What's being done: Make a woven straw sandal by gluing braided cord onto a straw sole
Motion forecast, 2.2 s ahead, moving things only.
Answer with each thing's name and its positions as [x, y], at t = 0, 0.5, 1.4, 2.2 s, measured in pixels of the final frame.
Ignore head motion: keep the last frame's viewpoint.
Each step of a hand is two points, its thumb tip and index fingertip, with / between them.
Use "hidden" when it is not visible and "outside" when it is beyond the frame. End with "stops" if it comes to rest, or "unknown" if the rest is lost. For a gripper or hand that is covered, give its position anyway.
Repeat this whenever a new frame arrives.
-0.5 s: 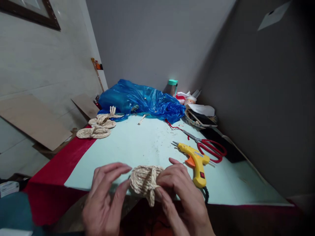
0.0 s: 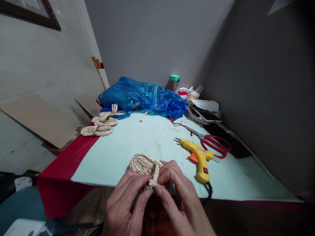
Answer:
woven straw sandal: [147, 170] [144, 172] [148, 179] [160, 179]
left hand: [146, 187]/[156, 182] [144, 178]/[144, 177] [149, 183]/[147, 182] [147, 177]/[148, 165]
right hand: [159, 185]/[162, 195] [164, 184]/[151, 176] [157, 198]/[158, 158] [163, 184]/[162, 157]

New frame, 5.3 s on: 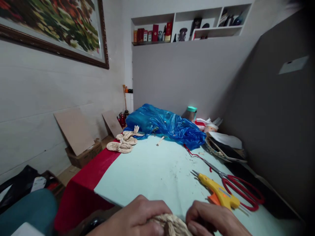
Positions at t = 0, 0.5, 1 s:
woven straw sandal: [171, 226] [164, 181] [179, 168]
left hand: [167, 233]/[178, 235] [160, 171]/[166, 168] [179, 163]/[183, 161]

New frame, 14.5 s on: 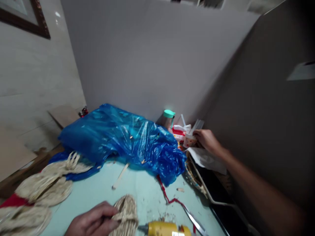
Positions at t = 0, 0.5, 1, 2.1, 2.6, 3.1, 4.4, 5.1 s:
small clear bead ornament: hidden [178, 151] outside outside outside outside outside outside
right hand: [190, 136]/[191, 133] [183, 150]/[182, 149] outside outside outside outside outside outside

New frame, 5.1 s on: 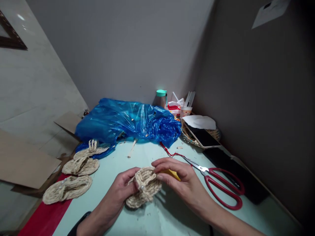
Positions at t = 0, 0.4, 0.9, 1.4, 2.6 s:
woven straw sandal: [144, 187] [147, 190] [143, 181] [139, 177] [144, 189]
small clear bead ornament: [142, 187] [147, 191] [140, 195] [132, 183] [144, 214]
left hand: [146, 180]/[151, 171] [149, 182]/[153, 174] [143, 175]/[145, 169] [138, 172]/[134, 161] [143, 182]/[142, 173]
right hand: [157, 174]/[153, 175] [163, 171]/[165, 180] [185, 149]/[196, 173] [216, 151]/[215, 150] unknown

